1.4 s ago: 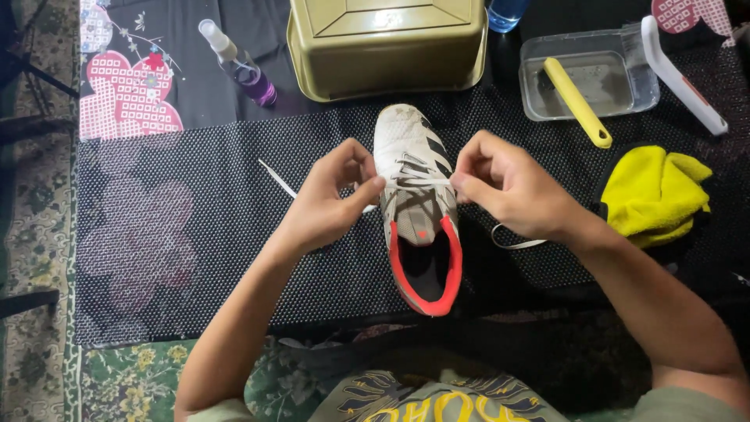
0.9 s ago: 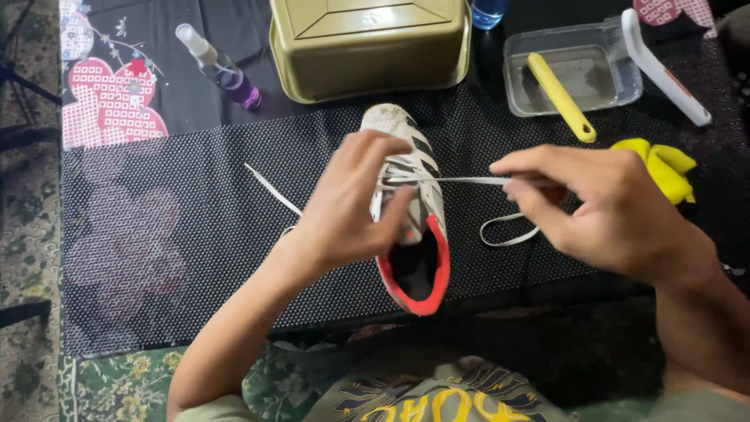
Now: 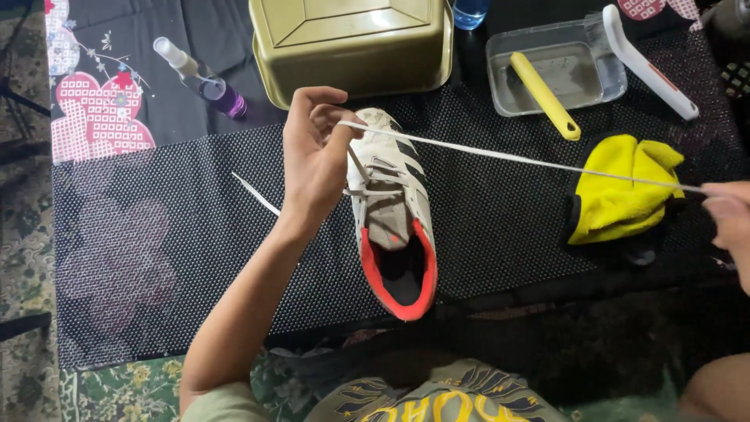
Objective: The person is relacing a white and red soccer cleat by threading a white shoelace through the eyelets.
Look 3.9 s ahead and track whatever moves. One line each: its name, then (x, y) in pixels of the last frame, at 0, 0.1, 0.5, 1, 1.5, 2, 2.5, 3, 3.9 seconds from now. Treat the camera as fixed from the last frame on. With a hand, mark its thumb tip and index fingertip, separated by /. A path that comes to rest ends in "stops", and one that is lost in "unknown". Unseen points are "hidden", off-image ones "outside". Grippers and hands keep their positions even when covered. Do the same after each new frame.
white shoelace: (451, 147) (450, 133) (409, 87) (419, 132) (433, 161) (421, 161) (419, 162) stops
left hand: (351, 120)/(344, 101) (357, 114)/(349, 96) (334, 48)/(317, 21) (387, 31)/(372, 30) (400, 210)/(399, 190) (404, 215)/(395, 207) (405, 215)/(401, 205) (404, 213)/(401, 207) (398, 230)/(391, 233)
right hand: (712, 199)/(707, 187) (716, 183)/(715, 199) (609, 191)/(613, 191) (535, 212)/(523, 219) (429, 189)/(430, 187) (418, 190)/(420, 187) (421, 191)/(423, 192) (411, 192)/(416, 197) (453, 154)/(439, 167)

